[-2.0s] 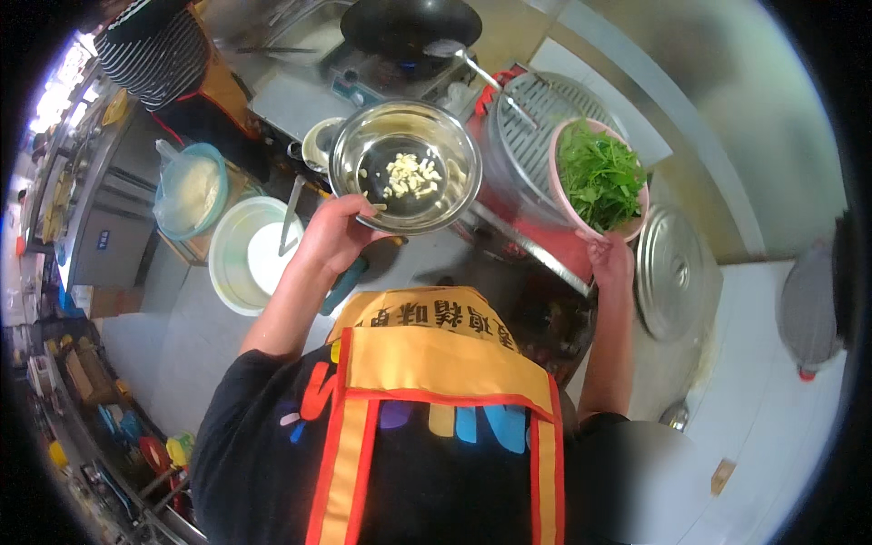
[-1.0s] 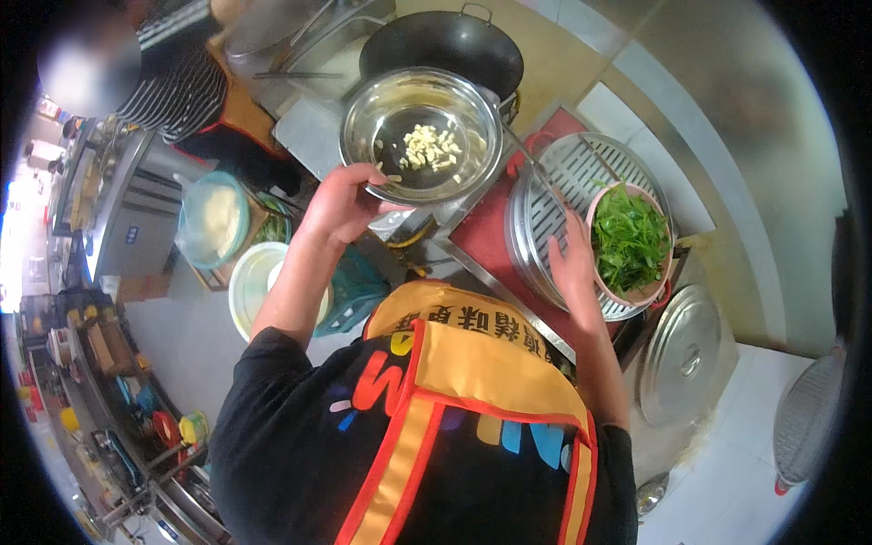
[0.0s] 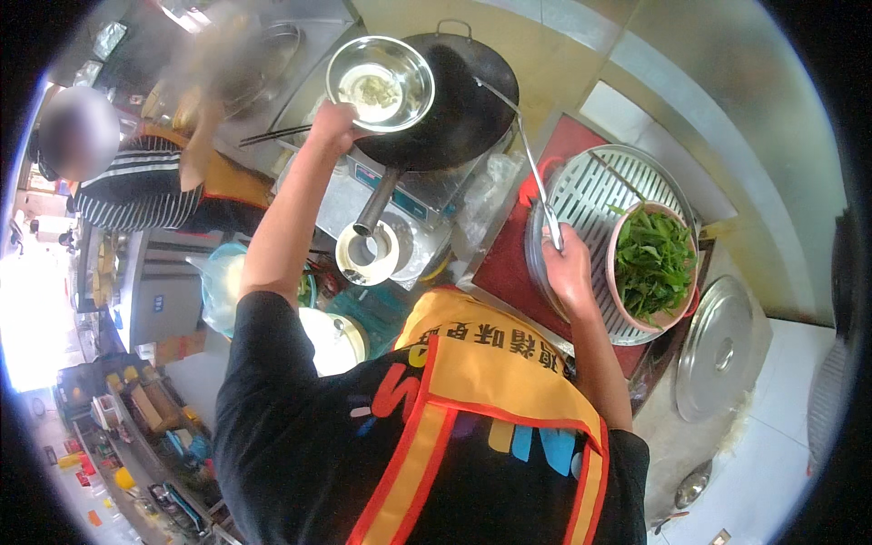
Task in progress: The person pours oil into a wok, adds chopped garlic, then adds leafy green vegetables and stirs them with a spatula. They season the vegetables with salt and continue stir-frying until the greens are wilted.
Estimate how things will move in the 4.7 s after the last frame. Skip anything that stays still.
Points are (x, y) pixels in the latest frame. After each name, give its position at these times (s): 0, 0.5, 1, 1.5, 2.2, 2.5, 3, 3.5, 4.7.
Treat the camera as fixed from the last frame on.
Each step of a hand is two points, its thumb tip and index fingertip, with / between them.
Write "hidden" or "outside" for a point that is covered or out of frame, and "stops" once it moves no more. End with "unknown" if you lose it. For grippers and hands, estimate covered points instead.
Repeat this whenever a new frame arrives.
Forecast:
stainless steel bowl: (380, 84) (403, 78) (434, 73) (421, 59) (386, 75) (396, 70) (391, 79) (383, 94) (373, 35)
metal spatula: (529, 153) (509, 155) (511, 162) (495, 157) (523, 181) (525, 183) (524, 177) hidden (527, 181)
chopped garlic: (372, 91) (401, 91) (433, 118) stops
left hand: (359, 104)/(361, 96) (384, 90)/(370, 62) (400, 97)/(411, 55) (385, 93)/(381, 48) (362, 100)/(339, 64) (371, 94)/(348, 58) (368, 102)/(344, 71) (363, 132)/(361, 103) (354, 78)/(327, 47)
right hand: (548, 238)/(551, 232) (526, 227)/(533, 221) (524, 226)/(536, 210) (519, 220)/(530, 200) (560, 246)/(566, 223) (563, 243)/(569, 222) (564, 244)/(570, 221) (456, 114)/(437, 98) (381, 59)/(387, 50)

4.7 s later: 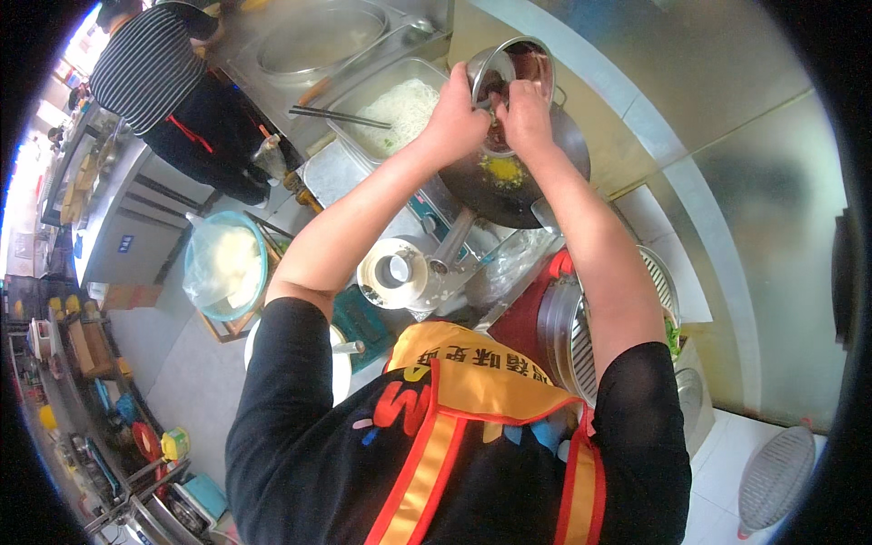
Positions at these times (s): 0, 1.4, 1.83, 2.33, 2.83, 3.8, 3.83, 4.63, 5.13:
stainless steel bowl: (512, 75) (502, 78) (508, 86) (632, 228) (635, 265) (651, 308) stops
pink plastic colander: (672, 338) (672, 338) (672, 338) (639, 351) (638, 358) (638, 409) (631, 410) (429, 417) (426, 410)
leafy green vegetables: (672, 337) (672, 337) (672, 337) (639, 348) (638, 355) (640, 406) (633, 406) (425, 416) (422, 410)
metal spatula: (556, 232) (556, 232) (556, 232) (556, 232) (556, 232) (556, 232) (556, 232) (574, 242) (590, 241)
left hand: (482, 107)/(465, 62) (457, 106)/(453, 52) (466, 97)/(451, 52) (600, 227)/(587, 185) (608, 261)/(602, 238) (581, 431)/(575, 382) (580, 434)/(572, 381) (411, 460)/(403, 422) (414, 459)/(413, 437)
right hand: (497, 97)/(505, 91) (526, 129)/(518, 120) (575, 182)/(573, 158) (668, 371)/(677, 369) (643, 394)/(638, 387) (632, 436)/(633, 420) (627, 435)/(627, 419) (581, 299)/(592, 283) (587, 291)/(589, 285)

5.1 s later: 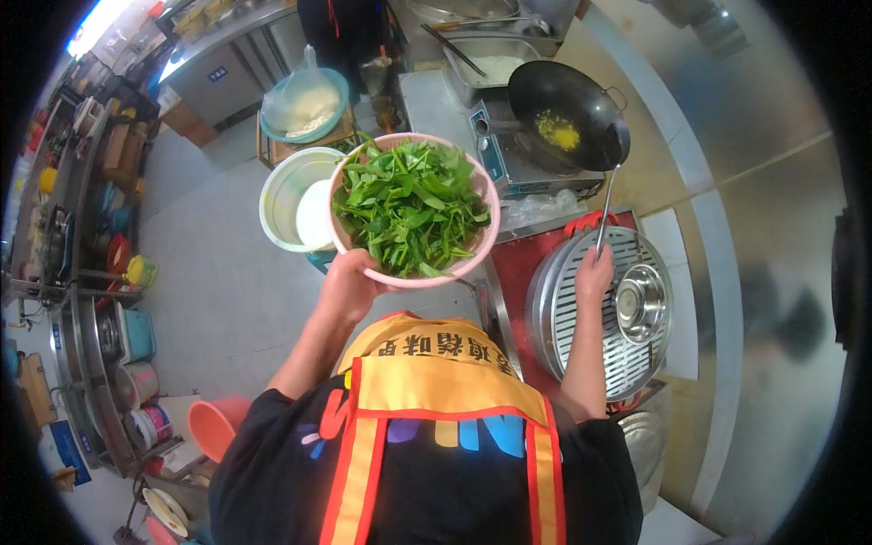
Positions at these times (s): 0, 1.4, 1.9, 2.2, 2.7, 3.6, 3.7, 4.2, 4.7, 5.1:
pink plastic colander: (414, 210) (386, 155) (385, 152) (374, 156) (371, 147) (392, 164) (393, 166) (392, 161) (391, 160) (395, 153)
leafy green vegetables: (410, 207) (384, 152) (383, 149) (371, 152) (369, 143) (390, 161) (391, 163) (391, 158) (389, 155) (394, 148)
metal spatula: (608, 198) (573, 206) (574, 187) (584, 177) (590, 193) (585, 192) (584, 191) (580, 186) (580, 192) (569, 199)
left hand: (372, 260)/(383, 247) (356, 193)/(363, 181) (353, 189)/(362, 177) (345, 203)/(344, 171) (341, 193)/(347, 168) (352, 205)/(365, 177) (353, 206)/(367, 178) (354, 202)/(366, 175) (348, 198)/(364, 175) (350, 189)/(366, 176)
right hand: (592, 246)/(595, 246) (562, 231)/(561, 231) (565, 210)/(563, 210) (574, 189)/(572, 188) (580, 216)/(578, 215) (585, 220)/(580, 220) (584, 217)/(578, 218) (583, 212)/(576, 212) (576, 218)/(573, 219) (564, 228)/(562, 227)

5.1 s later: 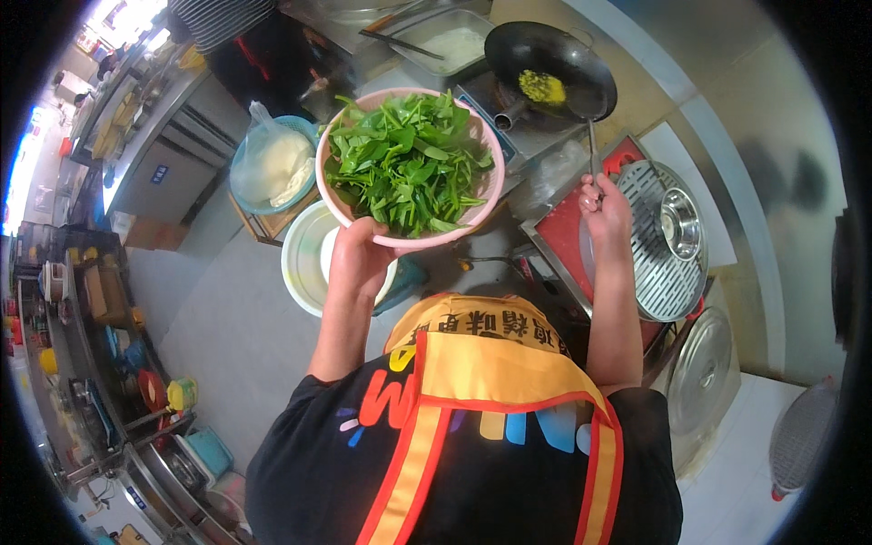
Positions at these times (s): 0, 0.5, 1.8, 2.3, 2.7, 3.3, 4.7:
pink plastic colander: (410, 168) (408, 165) (401, 166) (390, 158) (393, 154) (399, 151) (380, 135)
leafy green vegetables: (406, 163) (404, 161) (397, 162) (387, 154) (390, 150) (395, 147) (377, 131)
metal spatula: (593, 144) (592, 144) (591, 125) (569, 100) (600, 118) (594, 132) (595, 127)
left hand: (379, 226)/(389, 206) (380, 220)/(387, 213) (371, 225)/(371, 194) (374, 222)/(373, 195) (368, 208)/(377, 198) (366, 205)/(377, 196) (353, 197)/(353, 168)
right hand: (599, 176)/(595, 176) (597, 178)/(593, 178) (590, 143)/(590, 144) (573, 113)/(573, 114) (598, 147)/(597, 148) (597, 165)/(594, 167) (596, 162)/(594, 163)

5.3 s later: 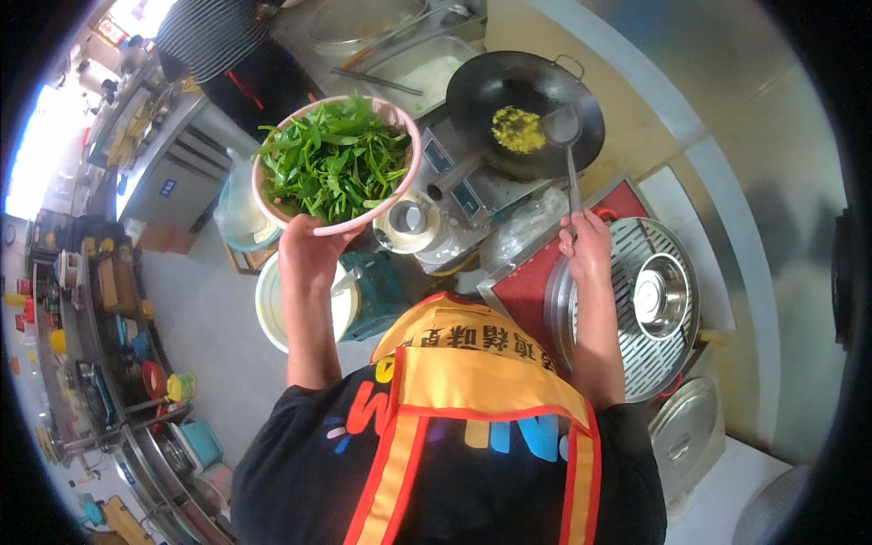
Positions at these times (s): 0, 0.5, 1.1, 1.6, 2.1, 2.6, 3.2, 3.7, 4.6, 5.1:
pink plastic colander: (337, 165) (344, 153) (344, 155) (348, 151) (347, 151) (346, 154) (347, 153) (351, 152) (359, 132) (344, 137)
leafy green vegetables: (334, 161) (341, 149) (340, 151) (345, 146) (344, 146) (344, 150) (345, 149) (348, 148) (355, 129) (342, 135)
metal spatula: (571, 170) (573, 184) (555, 172) (567, 186) (555, 184) (537, 188) (520, 185) (535, 187) (536, 167) (544, 167)
left hand: (320, 223)/(322, 196) (318, 205)/(327, 178) (320, 201)/(326, 179) (321, 195)/(329, 176) (320, 195)/(327, 172) (321, 197)/(327, 174) (323, 195)/(331, 174) (325, 193)/(334, 175) (339, 181)/(338, 172) (328, 190)/(332, 175)
right hand: (575, 213)/(571, 213) (575, 226)/(570, 225) (554, 214)/(551, 213) (563, 236)/(556, 233) (569, 241)/(569, 225) (565, 237)/(560, 210) (556, 229)/(549, 205) (567, 230)/(562, 203) (555, 217)/(558, 192) (557, 222)/(560, 197)

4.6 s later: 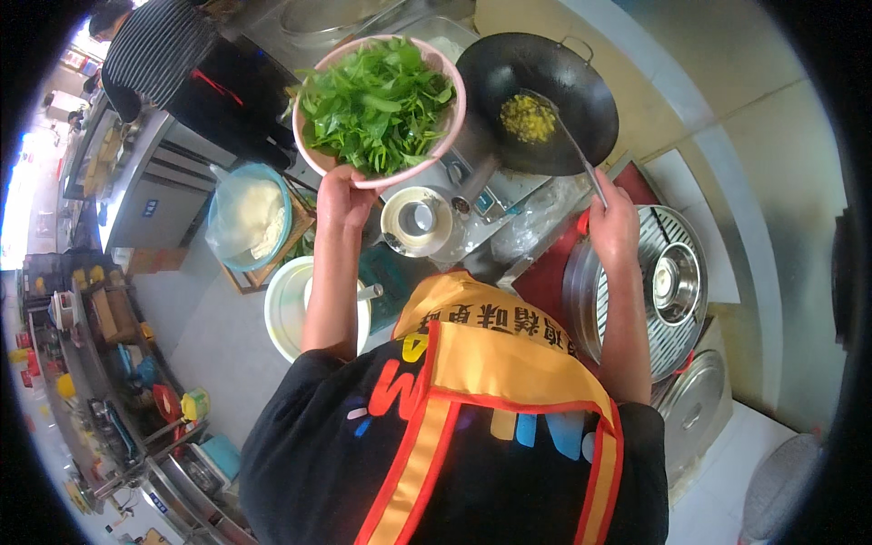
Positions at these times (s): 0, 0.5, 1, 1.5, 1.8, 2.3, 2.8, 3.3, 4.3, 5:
pink plastic colander: (379, 112) (359, 119) (346, 125) (347, 101) (360, 101) (358, 100) (343, 118) (348, 106) (370, 75) (483, 16)
leafy green vegetables: (375, 108) (356, 116) (343, 122) (344, 98) (356, 99) (355, 98) (340, 118) (343, 113) (361, 69) (521, 58)
metal spatula: (572, 143) (577, 142) (569, 142) (580, 129) (592, 127) (572, 139) (541, 143) (544, 147) (550, 156) (550, 156)
left hand: (361, 169)/(358, 159) (347, 180)/(347, 163) (337, 183)/(331, 159) (336, 155)/(332, 136) (346, 153)/(341, 136) (341, 147)/(342, 131) (330, 170)/(332, 159) (328, 157)/(323, 126) (347, 120)/(337, 97) (464, 50)/(437, 10)
right hand: (600, 197)/(601, 170) (598, 201)/(599, 175) (590, 198)/(592, 169) (597, 195)/(602, 168) (600, 201)/(606, 176) (591, 207)/(598, 175) (553, 184)/(556, 136) (358, 142)/(308, 98) (380, 44)/(345, 21) (535, 51)/(534, 18)

